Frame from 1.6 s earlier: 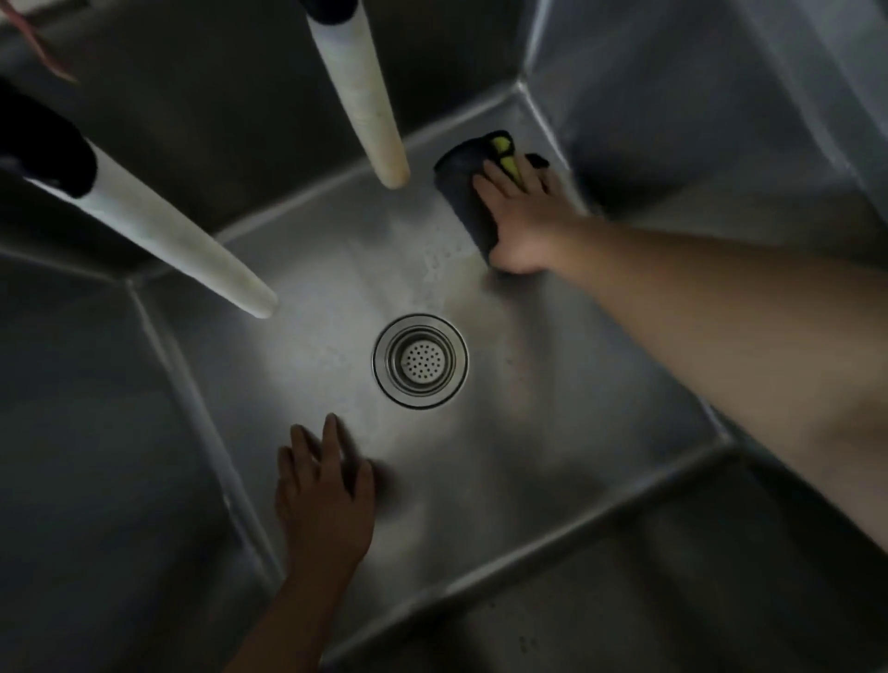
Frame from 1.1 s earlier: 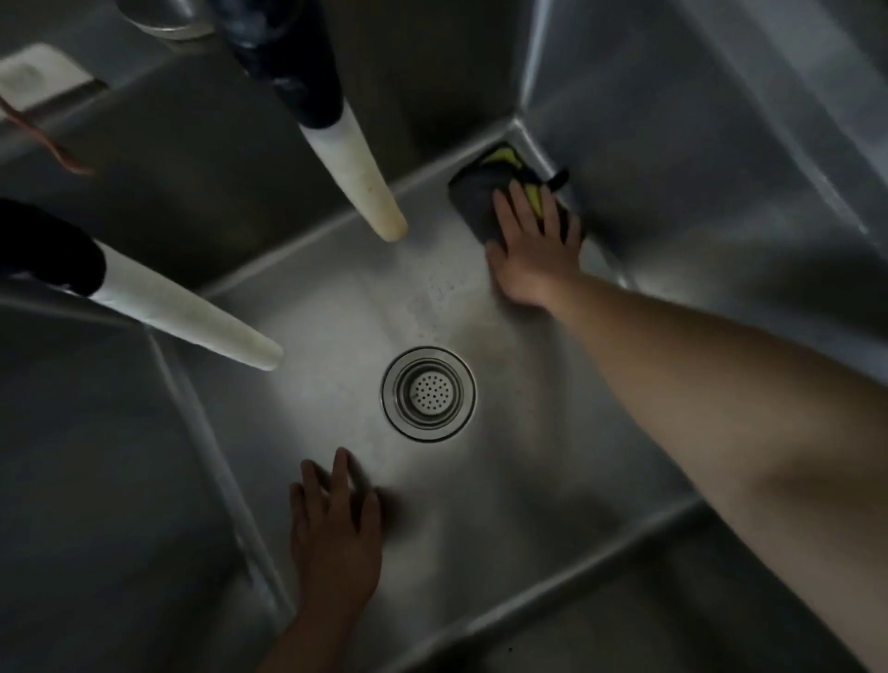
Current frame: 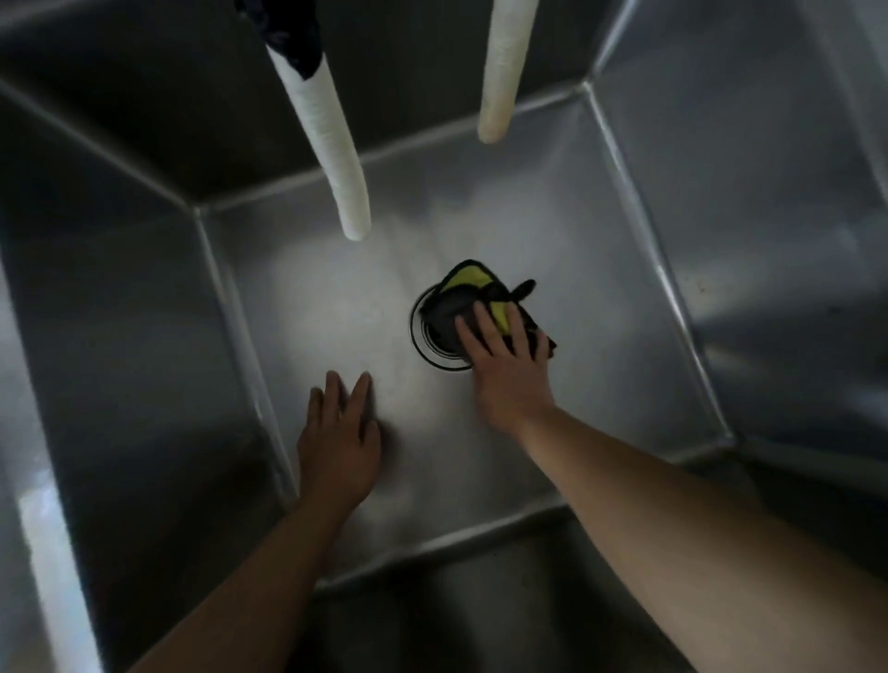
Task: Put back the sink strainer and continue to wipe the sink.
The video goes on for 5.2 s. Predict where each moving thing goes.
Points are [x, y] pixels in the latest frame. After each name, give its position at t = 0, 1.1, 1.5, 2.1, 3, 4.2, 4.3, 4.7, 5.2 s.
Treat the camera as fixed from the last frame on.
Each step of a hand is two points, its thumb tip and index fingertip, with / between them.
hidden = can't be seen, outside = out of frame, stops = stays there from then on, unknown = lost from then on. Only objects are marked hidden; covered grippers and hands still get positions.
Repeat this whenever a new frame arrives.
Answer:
dark gray and yellow-green cleaning cloth: [480, 311] [503, 257] [363, 371] [343, 589] outside outside outside outside [610, 580]
left hand: [370, 420]/[359, 371] [363, 456]/[354, 398] [320, 476]/[307, 415] outside outside outside/[883, 554] outside outside/[853, 540] [617, 629]/[600, 488]
right hand: [485, 372]/[463, 315] [464, 308]/[488, 244] [392, 416]/[343, 388] [354, 584]/[340, 560] outside outside outside outside [604, 591]/[593, 476]

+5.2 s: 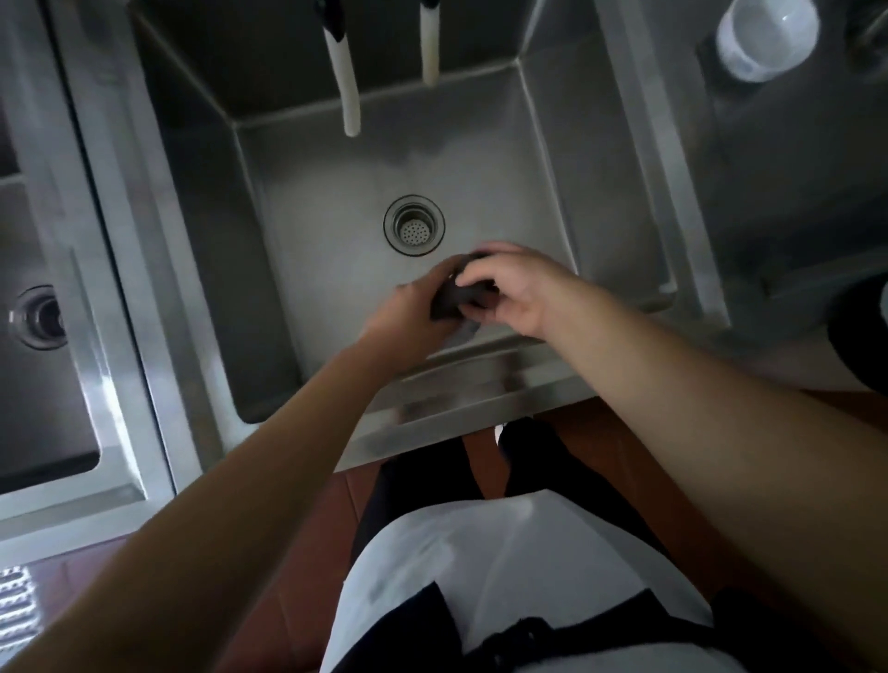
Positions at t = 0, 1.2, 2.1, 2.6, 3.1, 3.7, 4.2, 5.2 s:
dark gray and yellow-green cleaning cloth: [463, 294] [448, 364] [576, 315] [613, 287] [583, 195] [550, 121] [538, 65] [609, 9]
left hand: [464, 316]/[464, 257] [481, 344]/[458, 373] [593, 316]/[591, 329] [610, 238]/[641, 262] [576, 147]/[598, 167] [537, 83]/[553, 111] [530, 13]/[548, 42] [638, 26]/[634, 5]
right hand: [456, 286]/[460, 250] [643, 263]/[670, 215] [649, 260]/[672, 214] [655, 257]/[671, 215] [657, 255]/[673, 213] [628, 97]/[638, 53] [631, 94]/[642, 45] [657, 80]/[655, 48]

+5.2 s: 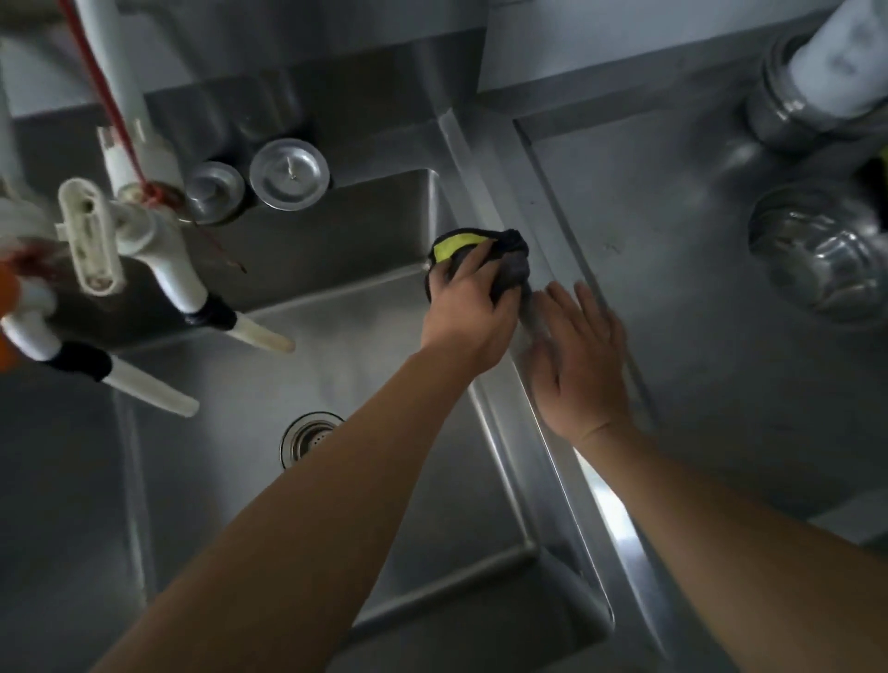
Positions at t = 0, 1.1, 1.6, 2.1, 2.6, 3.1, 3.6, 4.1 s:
dark gray and yellow-green cleaning cloth: [479, 264] outside outside outside outside outside outside outside
left hand: [511, 284]/[508, 256] outside outside outside outside outside outside outside
right hand: [541, 339]/[537, 298] outside/[509, 659] outside outside outside outside outside outside

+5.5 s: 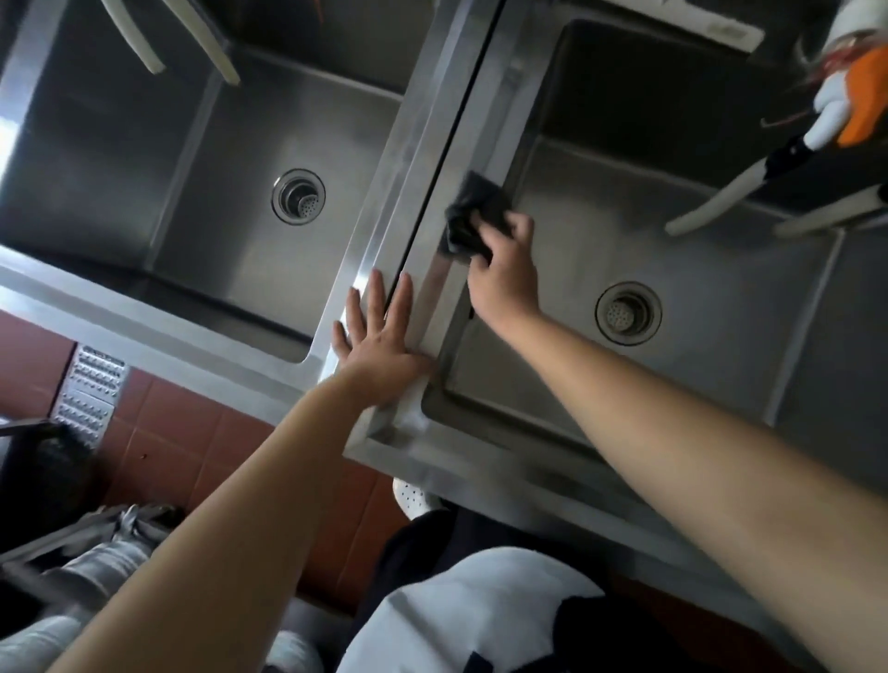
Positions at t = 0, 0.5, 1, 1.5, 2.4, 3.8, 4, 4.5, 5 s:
dark gray and yellow-green cleaning cloth: [476, 218] [412, 481] [746, 628] [872, 671] outside outside outside outside outside
left hand: [426, 363]/[407, 275] [367, 460]/[374, 405] [487, 524]/[524, 469] [475, 523]/[522, 469] [90, 621]/[92, 572] outside [26, 449]/[18, 443] [451, 589]/[466, 588] [750, 622]/[749, 605]
right hand: [481, 259]/[473, 221] [457, 453]/[419, 435] [694, 591]/[674, 533] [794, 627]/[774, 570] [143, 644]/[117, 572] [28, 445]/outside [176, 627]/[132, 650] outside outside

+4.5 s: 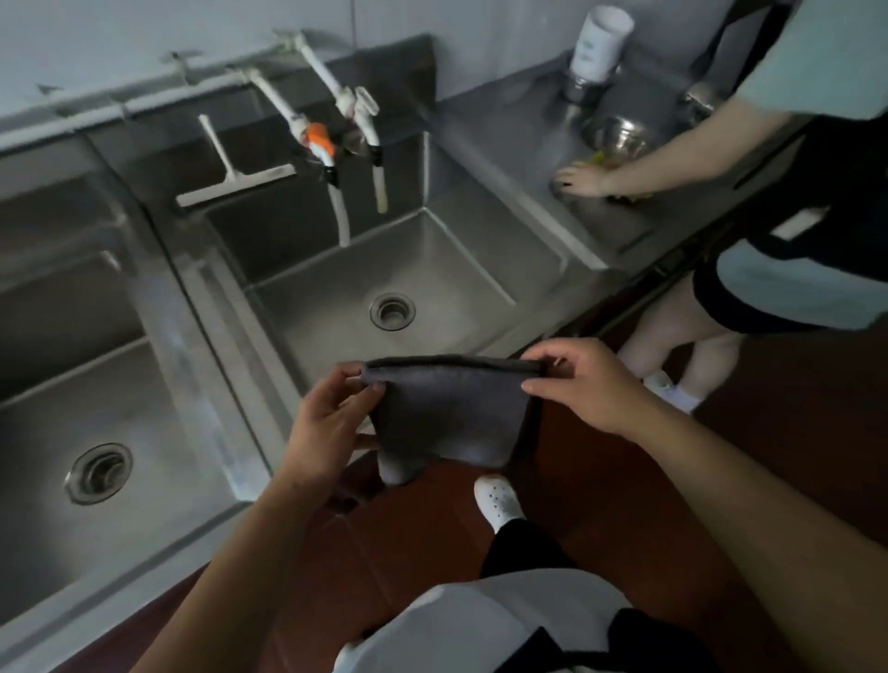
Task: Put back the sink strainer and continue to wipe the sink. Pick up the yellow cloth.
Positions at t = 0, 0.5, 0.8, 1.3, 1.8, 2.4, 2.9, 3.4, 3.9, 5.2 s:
dark gray and yellow-green cleaning cloth: [451, 412] [561, 307] [551, 305] stops
left hand: [376, 385]/[381, 377] [520, 304]/[517, 302] [540, 300]/[518, 275] [536, 355]/[520, 313] [56, 594]/[11, 588] unknown
right hand: [526, 385]/[518, 369] [597, 262]/[589, 257] [556, 280]/[548, 259] [555, 313]/[543, 288] [190, 496]/[171, 442] outside unknown

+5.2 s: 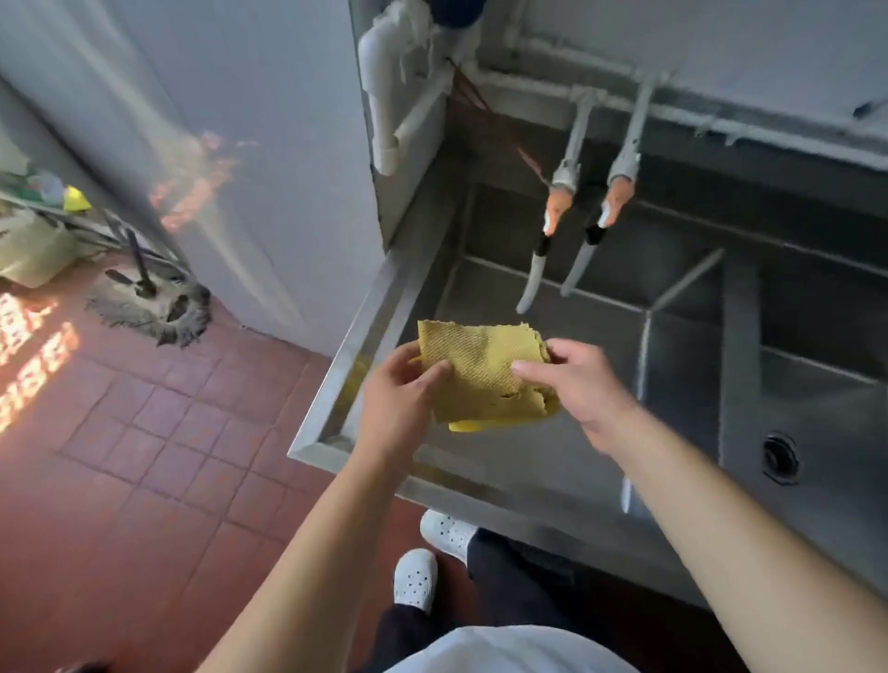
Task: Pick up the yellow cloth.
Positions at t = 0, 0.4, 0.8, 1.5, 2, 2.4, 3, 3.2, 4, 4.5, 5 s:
yellow cloth bundled with yellow rubber gloves: [484, 373] [735, 536] outside outside outside outside outside outside outside outside outside
left hand: [447, 357]/[447, 343] [718, 537]/[737, 477] outside outside unknown
right hand: [508, 368]/[508, 362] [810, 577]/[822, 553] outside outside unknown

